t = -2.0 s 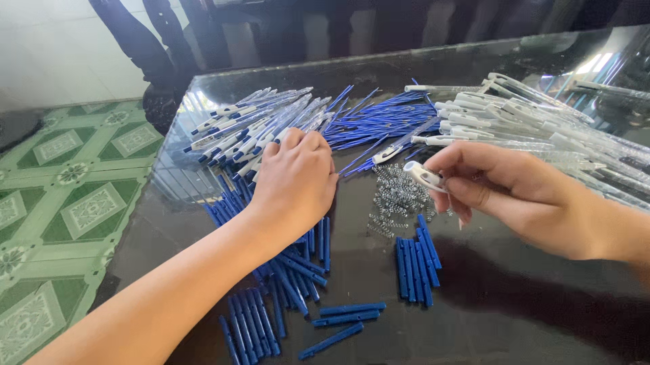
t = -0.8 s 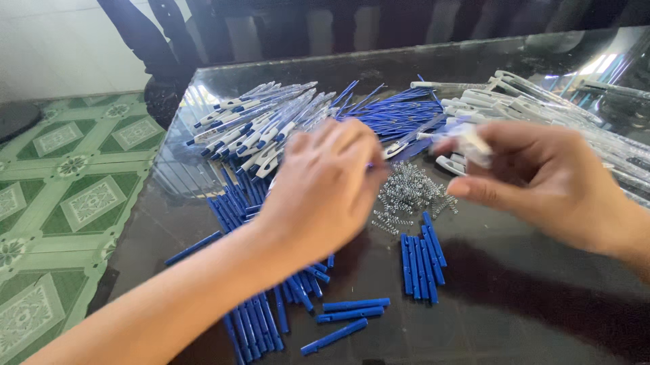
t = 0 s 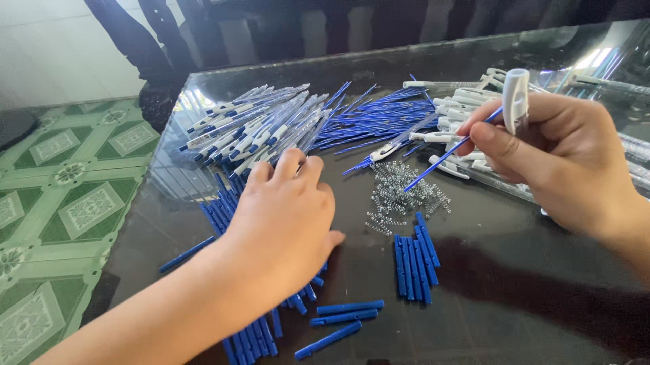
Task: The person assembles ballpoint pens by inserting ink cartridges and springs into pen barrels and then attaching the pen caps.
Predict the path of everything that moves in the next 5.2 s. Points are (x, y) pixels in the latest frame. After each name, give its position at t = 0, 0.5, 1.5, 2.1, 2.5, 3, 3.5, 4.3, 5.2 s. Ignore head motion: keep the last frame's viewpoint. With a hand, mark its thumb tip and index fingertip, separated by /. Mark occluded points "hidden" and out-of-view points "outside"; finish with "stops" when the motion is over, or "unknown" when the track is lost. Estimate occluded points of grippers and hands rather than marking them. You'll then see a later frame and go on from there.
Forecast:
clear pen barrel with white clip: (516, 109) (513, 113) (535, 133) (553, 124) (526, 159) (492, 170) (524, 124) (522, 128) (452, 167)
thin blue ink cartridge: (454, 149) (453, 152) (457, 169) (465, 156) (449, 151) (427, 186) (420, 143) (420, 147) (447, 168)
blue plastic pen plunger cap: hidden (345, 216) (378, 183) (373, 171) (361, 146) hidden hidden hidden (382, 188)
left hand: (342, 239)/(310, 207) (355, 229)/(328, 230) (373, 169)/(382, 160) (365, 158)/(373, 155) (359, 142)/(349, 142) (406, 209)/(409, 208) (378, 165)/(378, 173) (378, 165)/(378, 175) (379, 204)/(406, 160)
right hand: (477, 130)/(467, 133) (473, 134)/(465, 138) (485, 151)/(471, 153) (497, 137)/(489, 136) (452, 158)/(445, 145) (445, 188)/(423, 174) (500, 134)/(478, 120) (488, 151)/(474, 122) (447, 180)/(430, 157)

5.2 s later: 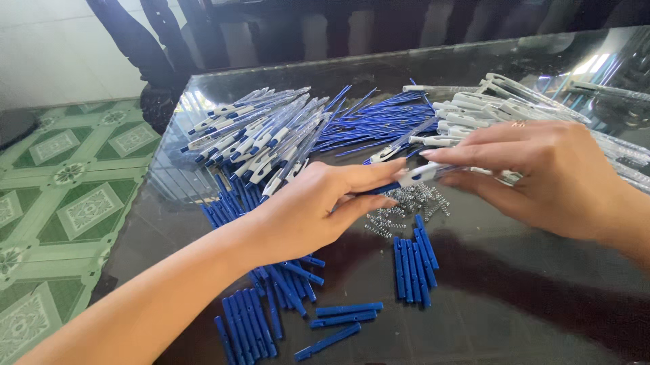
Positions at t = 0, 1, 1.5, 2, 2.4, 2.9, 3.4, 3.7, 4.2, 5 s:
clear pen barrel with white clip: (452, 168) (431, 189) (340, 106) hidden hidden hidden hidden hidden hidden hidden
clear pen barrel with white clip: hidden hidden hidden (519, 169) (491, 168) (447, 197) (449, 197) (448, 200) (463, 203) (461, 189)
small metal spring: hidden hidden hidden hidden hidden (374, 221) (395, 203) (399, 206) (412, 201) hidden
left hand: (380, 205)/(406, 162) (402, 212)/(354, 212) (308, 127)/(279, 131) (280, 137)/(254, 145) (375, 223)/(369, 220) (366, 224)/(362, 221) (388, 202)/(387, 207) (390, 208)/(388, 214) (421, 215)/(410, 190) (311, 190)/(333, 194)
right hand: (446, 182)/(430, 159) (439, 195)/(420, 175) (479, 166)/(467, 90) (493, 175)/(494, 166) (476, 171)/(481, 166) (450, 200)/(443, 189) (446, 193)/(428, 196) (442, 197)/(420, 200) (434, 218)/(406, 206) (445, 194)/(413, 186)

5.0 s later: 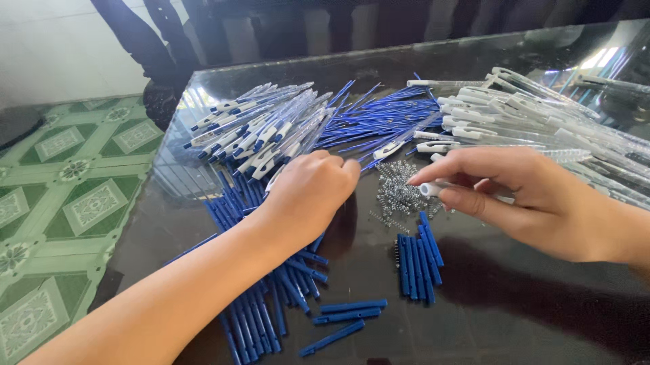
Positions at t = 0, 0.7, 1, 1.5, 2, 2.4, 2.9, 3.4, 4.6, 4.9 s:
clear pen barrel with white clip: (462, 190) (471, 182) (471, 177) (475, 165) (466, 190) (485, 161) (502, 165) (498, 171) (480, 175) (481, 169)
thin blue ink cartridge: (372, 155) (354, 166) (352, 161) (389, 168) (410, 189) (414, 163) (428, 175) (416, 180) hidden hidden
blue plastic pen plunger cap: hidden hidden hidden hidden hidden hidden (359, 208) (372, 189) (398, 190) (389, 187)
left hand: (311, 190)/(333, 193) (301, 183)/(318, 175) (295, 205)/(314, 179) (316, 185)/(334, 176) (382, 179)/(379, 186) (350, 213)/(317, 200) (364, 217)/(346, 214) (350, 175)/(351, 186) (380, 173)/(382, 176) (378, 205)/(391, 183)
right hand: (446, 194)/(413, 186) (444, 189)/(419, 184) (444, 185)/(418, 174) (451, 171)/(428, 161) (440, 201)/(402, 190) (461, 165)/(429, 162) (476, 171)/(440, 172) (473, 173)/(434, 174) (482, 175)/(427, 185) (480, 170)/(426, 175)

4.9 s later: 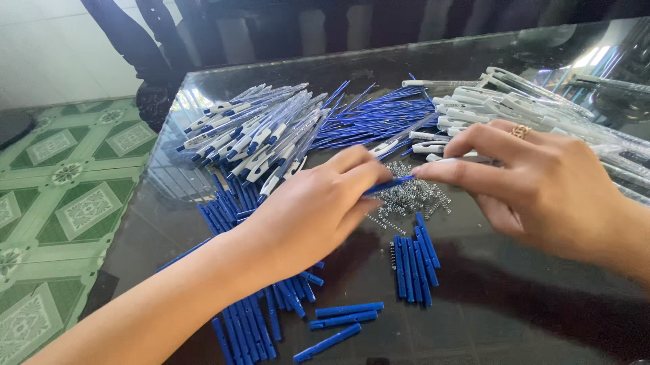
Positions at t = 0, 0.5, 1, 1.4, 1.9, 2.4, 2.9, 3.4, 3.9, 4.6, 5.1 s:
clear pen barrel with white clip: (477, 166) (457, 185) (458, 187) (454, 191) (452, 201) (450, 205) (282, 95) (307, 119) (336, 149) (353, 150) (353, 150)
blue plastic pen plunger cap: (386, 186) (401, 199) (393, 192) (400, 192) (397, 204) hidden hidden hidden hidden hidden hidden
clear pen barrel with white clip: hidden hidden hidden hidden hidden hidden (510, 165) (510, 165) (473, 170) (440, 209) (454, 177)
small metal spring: hidden hidden hidden hidden hidden hidden hidden hidden (372, 226) (395, 210) hidden
left hand: (375, 203)/(388, 181) (351, 235)/(401, 183) (377, 199)/(348, 208) (363, 197)/(397, 170) (389, 192)/(381, 201) (406, 208)/(369, 219) (216, 140)/(231, 131) (228, 178)/(241, 168) (362, 225)/(357, 223) (382, 211)/(372, 210) (378, 190)/(372, 153)
right hand: (476, 168)/(422, 173) (438, 206)/(416, 166) (439, 202)/(415, 169) (443, 204)/(421, 172) (438, 213)/(418, 180) (439, 218)/(421, 188) (518, 156)/(519, 142) (480, 181)/(481, 171) (461, 183)/(450, 170) (440, 214)/(424, 203) (453, 181)/(406, 165)

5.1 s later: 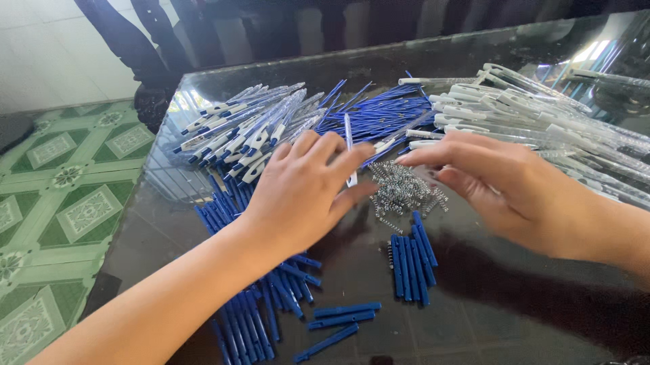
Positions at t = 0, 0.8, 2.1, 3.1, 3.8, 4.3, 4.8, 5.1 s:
clear pen barrel with white clip: (450, 174) (470, 127) (470, 155) (475, 162) (458, 166) (445, 183) (459, 190) (460, 191)
thin blue ink cartridge: hidden hidden (348, 146) (380, 171) (400, 166) (397, 185) (396, 193) (394, 192)
left hand: (375, 188)/(368, 151) (203, 129)/(223, 130) (341, 145)/(336, 137) (332, 175)/(329, 180) (305, 201)/(288, 195) (319, 220)/(298, 219) (368, 208)/(350, 179) (374, 219)/(353, 189)
right hand: (448, 178)/(402, 163) (430, 145)/(440, 151) (440, 164)/(439, 164) (448, 181)/(421, 165) (444, 178)/(404, 160) (443, 192)/(398, 180) (441, 195)/(398, 188) (442, 194)/(399, 186)

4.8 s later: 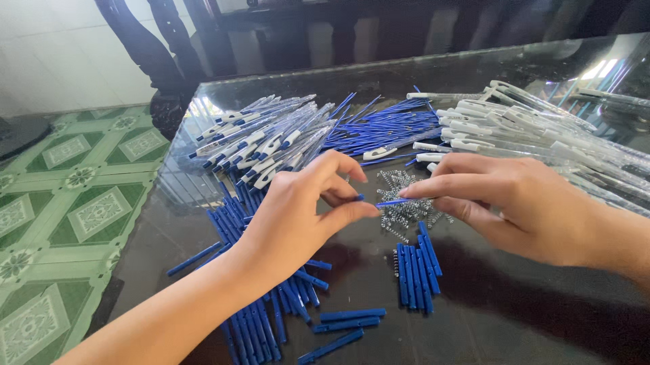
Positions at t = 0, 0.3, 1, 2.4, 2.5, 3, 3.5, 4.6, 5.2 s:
clear pen barrel with white clip: (462, 200) (463, 200) (442, 213) (436, 200) (426, 212) (433, 220) (424, 230) (440, 207) (438, 210)
thin blue ink cartridge: (402, 201) (401, 200) hidden hidden hidden hidden hidden (452, 205) hidden
blue plastic pen plunger cap: (354, 200) (358, 208) (366, 221) (392, 207) (395, 216) (388, 224) hidden hidden hidden
left hand: (376, 214)/(360, 186) (381, 224)/(363, 195) (399, 239)/(376, 207) (369, 210)/(365, 231) (378, 220)/(371, 238) (402, 240)/(371, 238) (407, 238)/(388, 266) (382, 222)/(376, 246) (389, 207)/(388, 264)
right hand: (445, 204)/(404, 196) (447, 203)/(405, 194) (439, 233)/(399, 223) (443, 201)/(424, 198) (439, 214)/(417, 210) (427, 227)/(418, 209) (433, 237)/(415, 221) (443, 220)/(434, 183) (444, 212)/(436, 197)

